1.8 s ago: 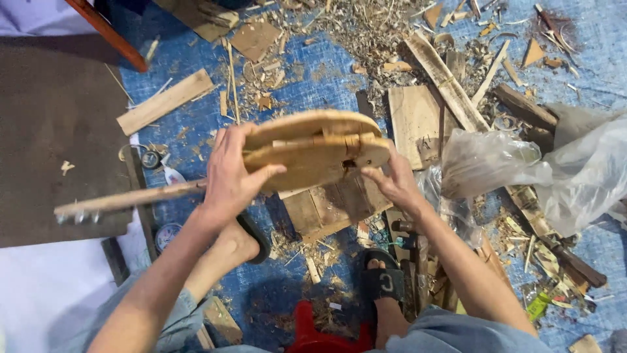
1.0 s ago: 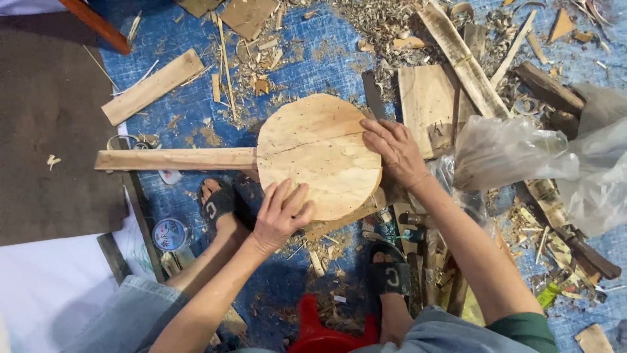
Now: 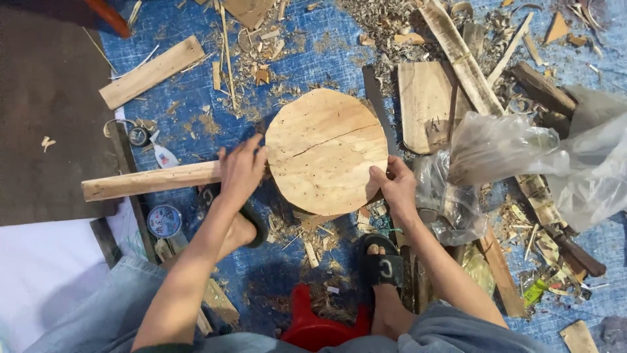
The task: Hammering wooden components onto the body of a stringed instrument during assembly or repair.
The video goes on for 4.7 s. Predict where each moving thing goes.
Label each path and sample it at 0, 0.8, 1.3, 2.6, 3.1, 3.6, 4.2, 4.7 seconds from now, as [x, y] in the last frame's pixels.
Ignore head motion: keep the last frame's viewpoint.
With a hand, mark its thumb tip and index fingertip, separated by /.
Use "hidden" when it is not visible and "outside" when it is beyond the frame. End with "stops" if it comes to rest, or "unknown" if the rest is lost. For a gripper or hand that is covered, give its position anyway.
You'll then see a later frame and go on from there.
left hand: [267, 150]/[261, 138] [273, 143]/[266, 147] [273, 143]/[266, 140] [278, 118]/[281, 118] [348, 161]/[355, 141] [358, 165]/[364, 142] stops
right hand: [369, 169]/[376, 158] [369, 170]/[376, 165] [366, 172]/[374, 167] [365, 173]/[373, 167] [367, 173]/[375, 168] [437, 202]/[440, 194] [413, 224]/[437, 200] [416, 253]/[443, 234]

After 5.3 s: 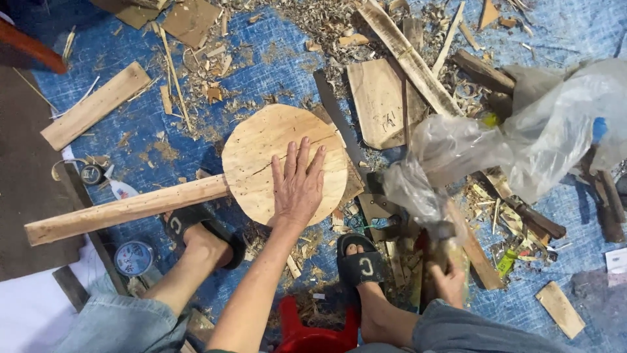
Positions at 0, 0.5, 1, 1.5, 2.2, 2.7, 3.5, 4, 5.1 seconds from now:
claw hammer with wooden handle: [441, 251] [420, 248] [434, 241] [381, 263] stops
small clear plastic bag of nails: [443, 157] [443, 157] [443, 157] [443, 157] [421, 173] stops
small metal nail: hidden hidden hidden hidden hidden hidden [348, 192] [347, 200] [327, 170]
left hand: [321, 174]/[323, 148] [322, 172]/[324, 148] [323, 172]/[324, 148] [322, 172]/[325, 149] [323, 171]/[325, 148] [323, 170]/[325, 146] [325, 170]/[323, 149] [324, 170]/[323, 149] [324, 177]/[325, 170]
right hand: [431, 265]/[435, 250] [409, 266]/[399, 252] [440, 223]/[443, 226] [462, 214]/[480, 214] [397, 191]/[395, 189] [406, 181]/[409, 180] [357, 186]/[359, 186] [362, 194]/[364, 196] [332, 174]/[333, 172]

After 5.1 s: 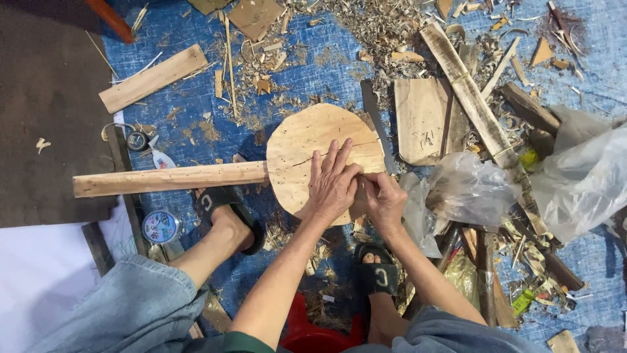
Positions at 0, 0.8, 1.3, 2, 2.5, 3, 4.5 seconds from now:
claw hammer with wooden handle: [445, 255] [445, 255] [445, 255] [445, 255] [445, 255] hidden [499, 271]
hooked billhook knife with long handle: [486, 250] [486, 250] [486, 250] [486, 250] [486, 245] [468, 224] [485, 217]
right hand: [364, 180]/[366, 178] [368, 182]/[365, 181] [482, 228]/[486, 219] [445, 246]/[453, 234] [480, 270]/[479, 274] [453, 228]/[462, 230] [476, 279]/[473, 271]

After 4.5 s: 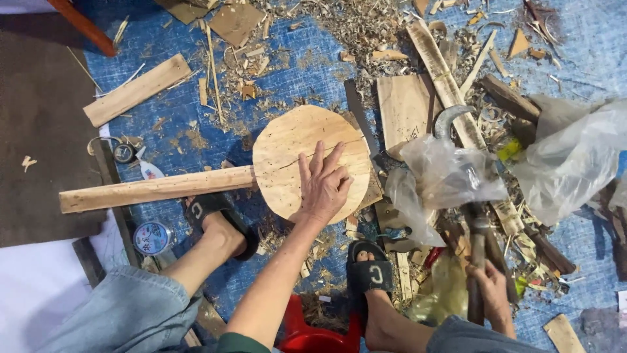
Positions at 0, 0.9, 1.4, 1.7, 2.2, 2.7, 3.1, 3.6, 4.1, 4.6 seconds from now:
claw hammer with wooden handle: [477, 257] [372, 189] [357, 182] [353, 182] [361, 180] [375, 203] [372, 205] [374, 209] [373, 204] [378, 213]
left hand: [350, 179]/[345, 184] [350, 183]/[343, 181] [347, 182]/[342, 181] [349, 183]/[341, 182] [348, 183]/[347, 181] [353, 184]/[347, 185] [353, 181]/[345, 184] [351, 184]/[348, 181] [351, 183]/[346, 182] [347, 180]/[347, 163]
right hand: [469, 269]/[466, 262] [357, 182]/[375, 175] [353, 178]/[368, 169] [349, 181]/[364, 171] [372, 181]/[380, 177] [388, 207]/[396, 191] [382, 210]/[386, 195] [377, 201]/[382, 178] [382, 211]/[387, 198] [390, 214]/[398, 197]

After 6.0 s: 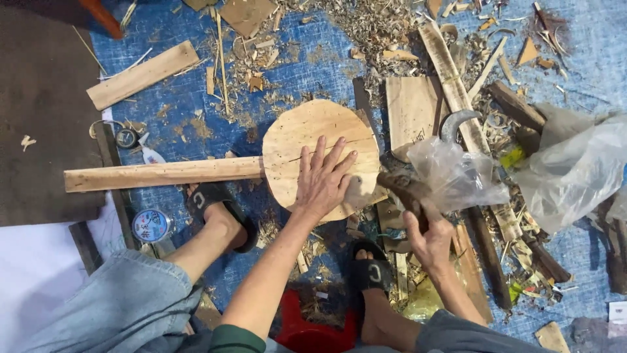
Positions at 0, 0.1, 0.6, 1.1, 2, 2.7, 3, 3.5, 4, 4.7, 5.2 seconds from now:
claw hammer with wooden handle: [416, 206] [411, 218] [395, 241] [401, 222] [425, 231] [415, 235] [400, 227] [402, 198] [415, 228] [446, 214] [431, 201]
left hand: [350, 176]/[356, 154] [344, 173]/[356, 153] [336, 173]/[348, 150] [337, 173]/[348, 150] [363, 183]/[350, 153] [341, 174]/[352, 155] [340, 175]/[351, 156] [341, 178]/[358, 158] [335, 176]/[356, 157] [350, 174]/[352, 148] [350, 172]/[354, 149]
right hand: [407, 213]/[410, 207] [393, 223]/[399, 210] [369, 226]/[363, 208] [388, 227]/[391, 219] [408, 225]/[408, 210] [386, 224]/[378, 207] [385, 225]/[385, 207] [390, 197]/[398, 180] [409, 238]/[405, 234] [414, 221]/[408, 218] [392, 208]/[387, 195]

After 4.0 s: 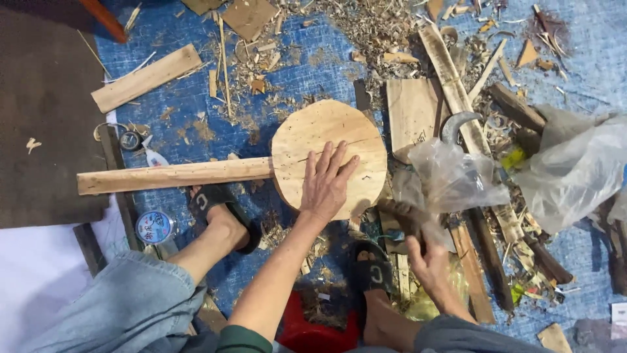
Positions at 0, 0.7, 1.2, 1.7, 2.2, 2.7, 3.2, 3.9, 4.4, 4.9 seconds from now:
claw hammer with wooden handle: [416, 227] [447, 214] [432, 201] [428, 204] [427, 239] [399, 224] [399, 218] [400, 205] [395, 211] [427, 200]
left hand: [337, 176]/[357, 157] [352, 174]/[353, 148] stops
right hand: [411, 238]/[406, 234] [415, 221]/[410, 218] [393, 208]/[389, 195] [389, 212]/[388, 204] [399, 234]/[399, 219] [387, 230]/[390, 212] [394, 185]/[388, 205] [401, 169]/[392, 189] [392, 178]/[385, 198] [400, 204]/[398, 191]

